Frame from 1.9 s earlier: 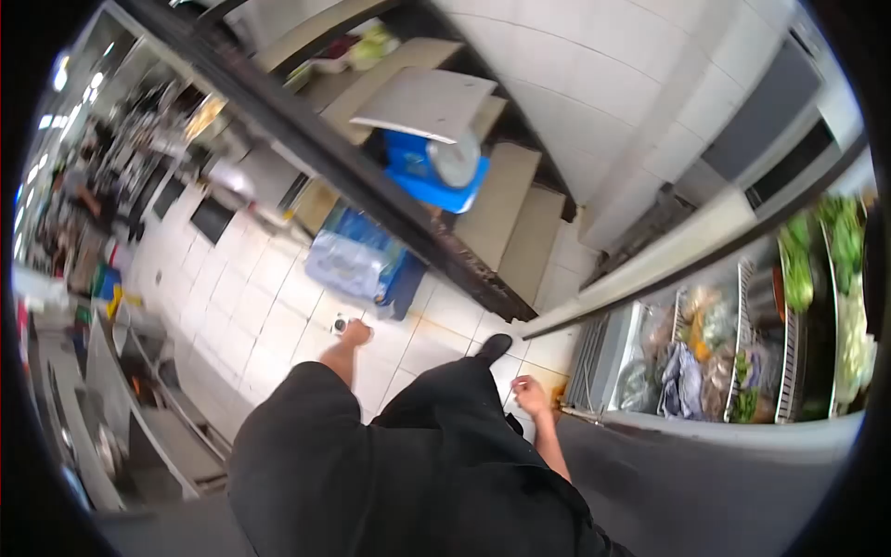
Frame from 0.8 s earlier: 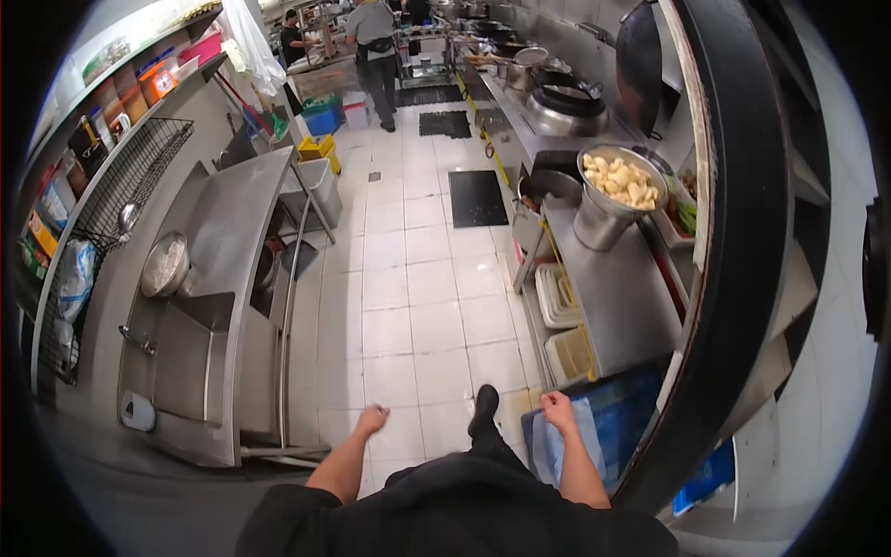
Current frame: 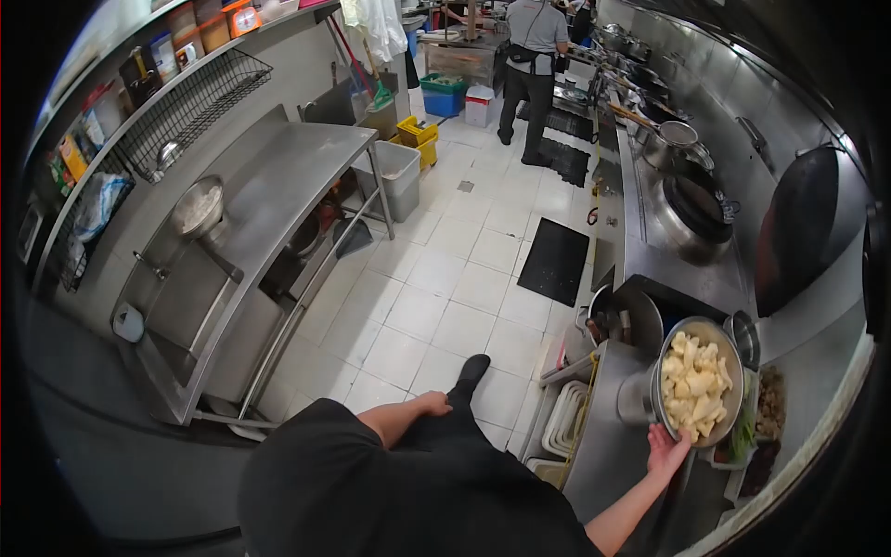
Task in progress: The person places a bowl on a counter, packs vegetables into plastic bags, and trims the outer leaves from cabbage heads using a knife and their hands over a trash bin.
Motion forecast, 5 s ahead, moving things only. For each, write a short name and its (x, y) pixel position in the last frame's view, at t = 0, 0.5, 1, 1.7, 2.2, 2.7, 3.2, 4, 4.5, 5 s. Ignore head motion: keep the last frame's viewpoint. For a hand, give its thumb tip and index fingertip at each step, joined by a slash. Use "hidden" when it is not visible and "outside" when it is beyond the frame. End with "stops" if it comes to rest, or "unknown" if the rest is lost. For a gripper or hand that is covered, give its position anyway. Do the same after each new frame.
steel colander bowl of pale food chunks: (699, 382) (698, 374) (685, 390) (693, 384) (697, 385) (653, 311) (351, 117) (287, 107) stops
tall steel pot: (638, 398) (638, 398) hidden hidden (630, 403) hidden hidden (303, 156) stops
blue-printed pack of plastic bags: (95, 206) (95, 206) (95, 206) (95, 206) (95, 206) (95, 206) (95, 206) (95, 206) (95, 206) (80, 226)
left hand: (451, 404)/(442, 403) (514, 358)/(501, 353) (611, 419)/(607, 421) (669, 324)/(668, 343) (687, 332)/(690, 349) (604, 258)/(615, 269) (305, 118)/(320, 120) (247, 117)/(262, 121) (148, 229)/(159, 236) (77, 243)/(76, 243)
right hand: (684, 427)/(671, 423) (665, 417)/(661, 410) (664, 408)/(664, 402) (665, 427)/(668, 420) (682, 441)/(687, 421) (651, 387)/(659, 373) (382, 141)/(384, 134) (310, 108)/(310, 115) (421, 300)/(429, 301) (351, 301)/(359, 303)

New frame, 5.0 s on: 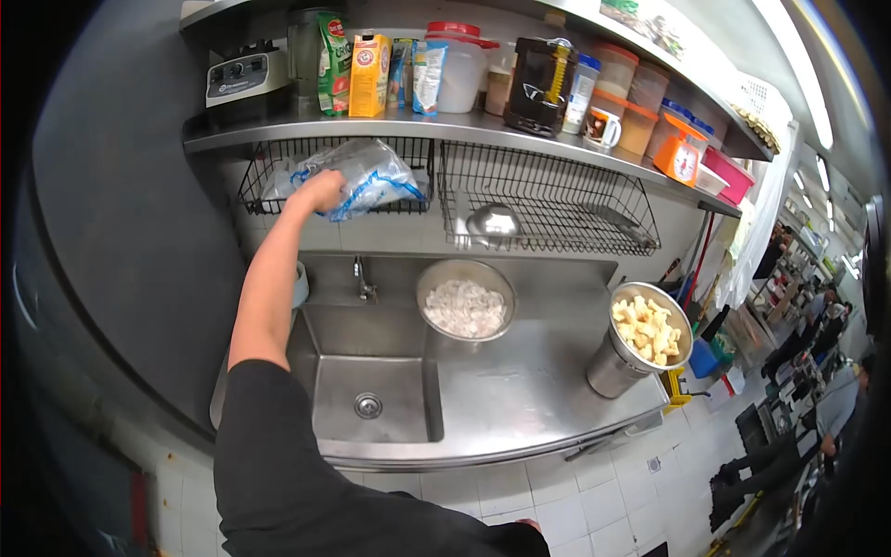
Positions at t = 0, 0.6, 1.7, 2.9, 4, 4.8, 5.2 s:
translucent plastic bag: hidden hidden (355, 248) (566, 430) hidden hidden hidden
left hand: (339, 198)/(337, 194) (322, 154)/(321, 157) (336, 189)/(336, 184) (339, 191)/(342, 184) unknown
right hand: (510, 522)/(512, 523) (429, 373)/(432, 362) (361, 212)/(370, 196) (641, 440)/(641, 437) unknown

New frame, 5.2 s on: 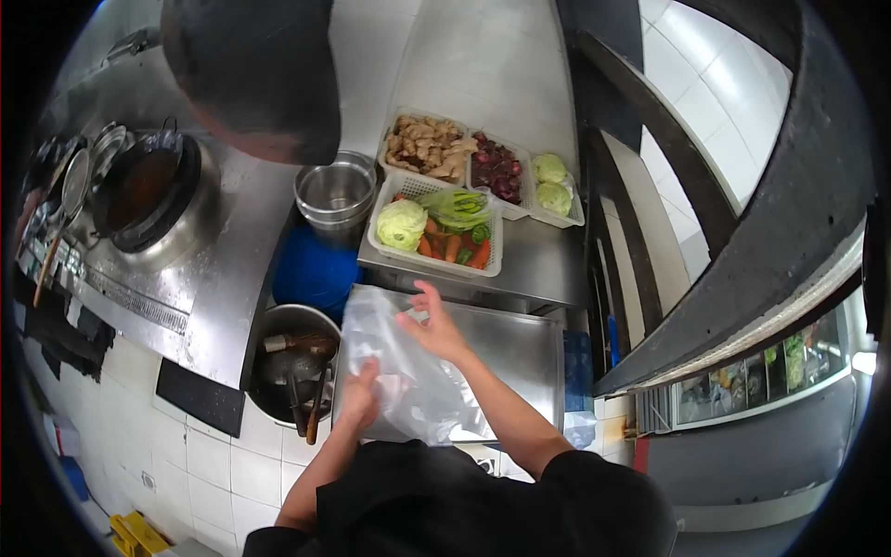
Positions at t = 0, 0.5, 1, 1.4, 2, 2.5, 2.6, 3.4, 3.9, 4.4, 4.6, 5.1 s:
translucent plastic bag: (401, 369) (411, 370) (421, 380) (414, 380) (422, 377) stops
cut cabbage head: (401, 224) (401, 224) (401, 224) (401, 224) (401, 224) (401, 224) (401, 224) (403, 220) (350, 280) (342, 330) (342, 341) (366, 383)
bag of long green chilies: (457, 209) (457, 209) (457, 209) (457, 209) (457, 209) (457, 209) (457, 209) (443, 219) (453, 206) (487, 300) (480, 358) (490, 375)
left hand: (376, 361)/(381, 356) (374, 333)/(398, 340) (390, 329)/(423, 322) (374, 325)/(403, 317) (397, 402)/(393, 374) (383, 363)/(377, 352) (386, 327)/(378, 314) (402, 226)/(387, 197) (310, 278)/(344, 258) (305, 341)/(328, 320) (308, 354)/(330, 332) (345, 386)/(348, 368)
right hand: (404, 316)/(417, 292) (414, 382)/(431, 353) (435, 392)/(455, 358) (456, 379)/(452, 362) (468, 293)/(473, 289) (484, 275)/(491, 284) (480, 284)/(491, 292) (451, 239)/(447, 206) (453, 221)/(459, 196) (479, 301)/(478, 277) (473, 358)/(474, 334) (477, 376)/(484, 350)

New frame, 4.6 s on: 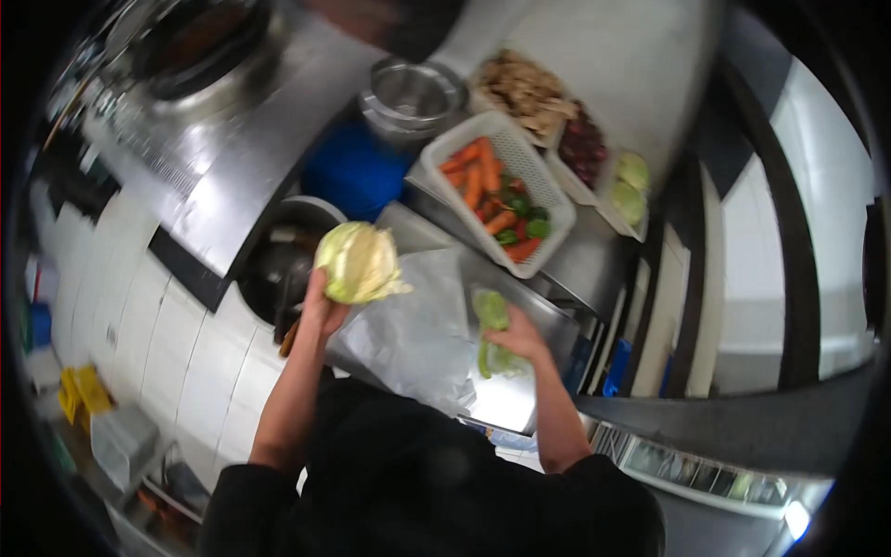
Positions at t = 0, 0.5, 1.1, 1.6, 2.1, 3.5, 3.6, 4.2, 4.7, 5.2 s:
cut cabbage head: (358, 263) (365, 317) (392, 301) (408, 302) (410, 298) hidden hidden hidden hidden hidden
pale green cabbage head: (632, 173) (632, 173) (632, 173) (632, 173) (633, 160) (208, 549) outside outside outside hidden
left hand: (315, 268)/(348, 249) (343, 318)/(354, 295) (405, 317)/(385, 279) (428, 321)/(405, 278) (436, 318)/(403, 276) (204, 556)/(197, 536) outside/(191, 547) outside unknown
right hand: (488, 333)/(498, 307) (481, 349)/(498, 324) (534, 296)/(544, 295) (626, 183)/(648, 175) (625, 169)/(646, 151) (196, 552)/(187, 537) outside/(182, 546) unknown

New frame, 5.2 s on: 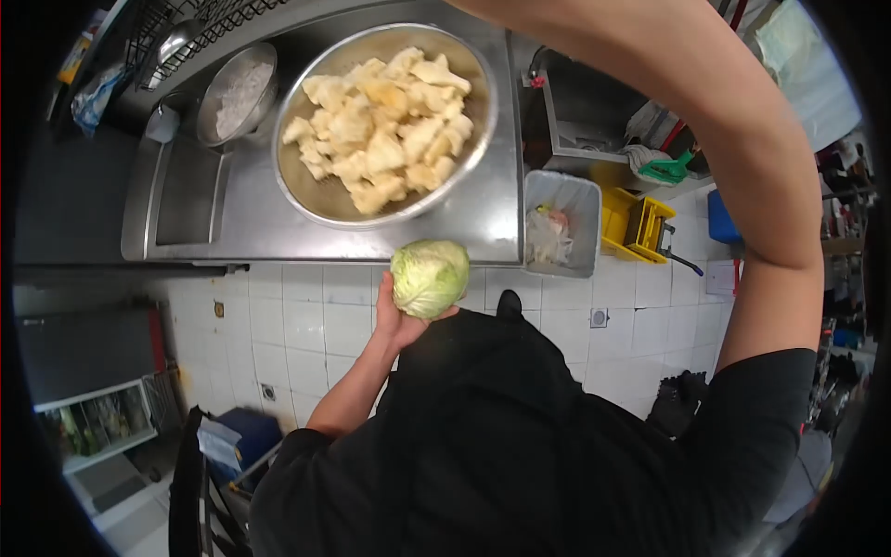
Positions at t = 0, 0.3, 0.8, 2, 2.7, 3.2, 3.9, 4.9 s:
pale green cabbage head: (429, 277) (500, 293) (577, 254) (569, 245) (562, 236) (577, 229) (590, 222) (545, 245)
steel cleaver: (501, 11) (608, 113) (589, 267) (581, 256) (570, 235) (568, 226) (583, 244) (526, 151)
left hand: (384, 269)/(434, 258) (468, 301)/(493, 270) (568, 267)/(557, 239) (572, 244)/(551, 230) (560, 242)/(553, 224) (584, 245)/(561, 214) (593, 237)/(569, 203) (519, 257)/(526, 237)
right hand: outside (678, 220)/(685, 198) (622, 305)/(627, 307) (594, 285)/(595, 280) (599, 275)/(602, 277) (602, 257)/(602, 259) (602, 274)/(603, 279) (561, 192)/(558, 178)

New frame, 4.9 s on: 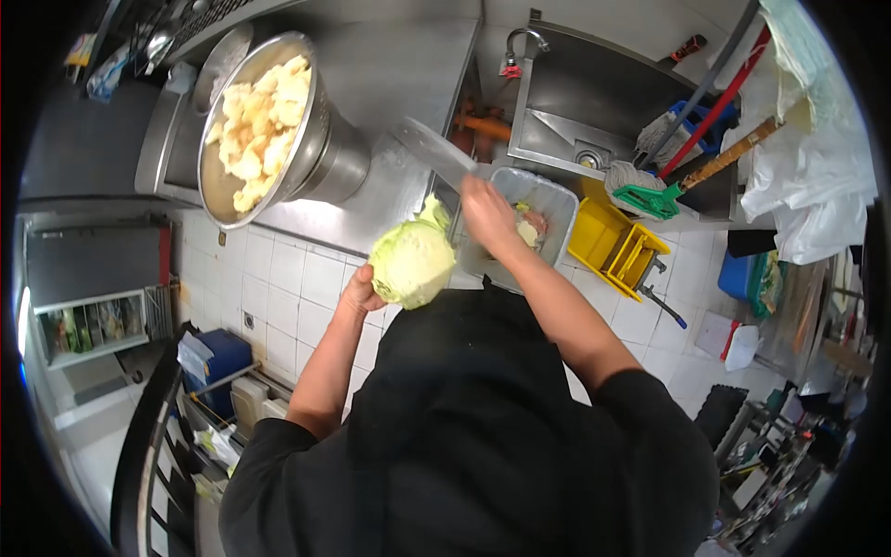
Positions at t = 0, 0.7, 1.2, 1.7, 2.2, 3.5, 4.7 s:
pale green cabbage head: (412, 262) (450, 224) (475, 224) (449, 228) (452, 234) (359, 250) (486, 259)
steel cleaver: (439, 153) (385, 132) (385, 132) (385, 132) (385, 132) (365, 139) (498, 235)
left hand: (363, 270)/(410, 247) (408, 194)/(442, 193) (440, 199)/(468, 193) (416, 194)/(457, 189) (427, 200)/(468, 209) (324, 249)/(357, 227) (486, 253)/(478, 236)
right hand: (470, 204)/(471, 187) (485, 206)/(473, 201) (525, 216)/(518, 216) (501, 208)/(492, 202) (489, 251)/(485, 214) (386, 166)/(394, 152) (516, 285)/(520, 286)

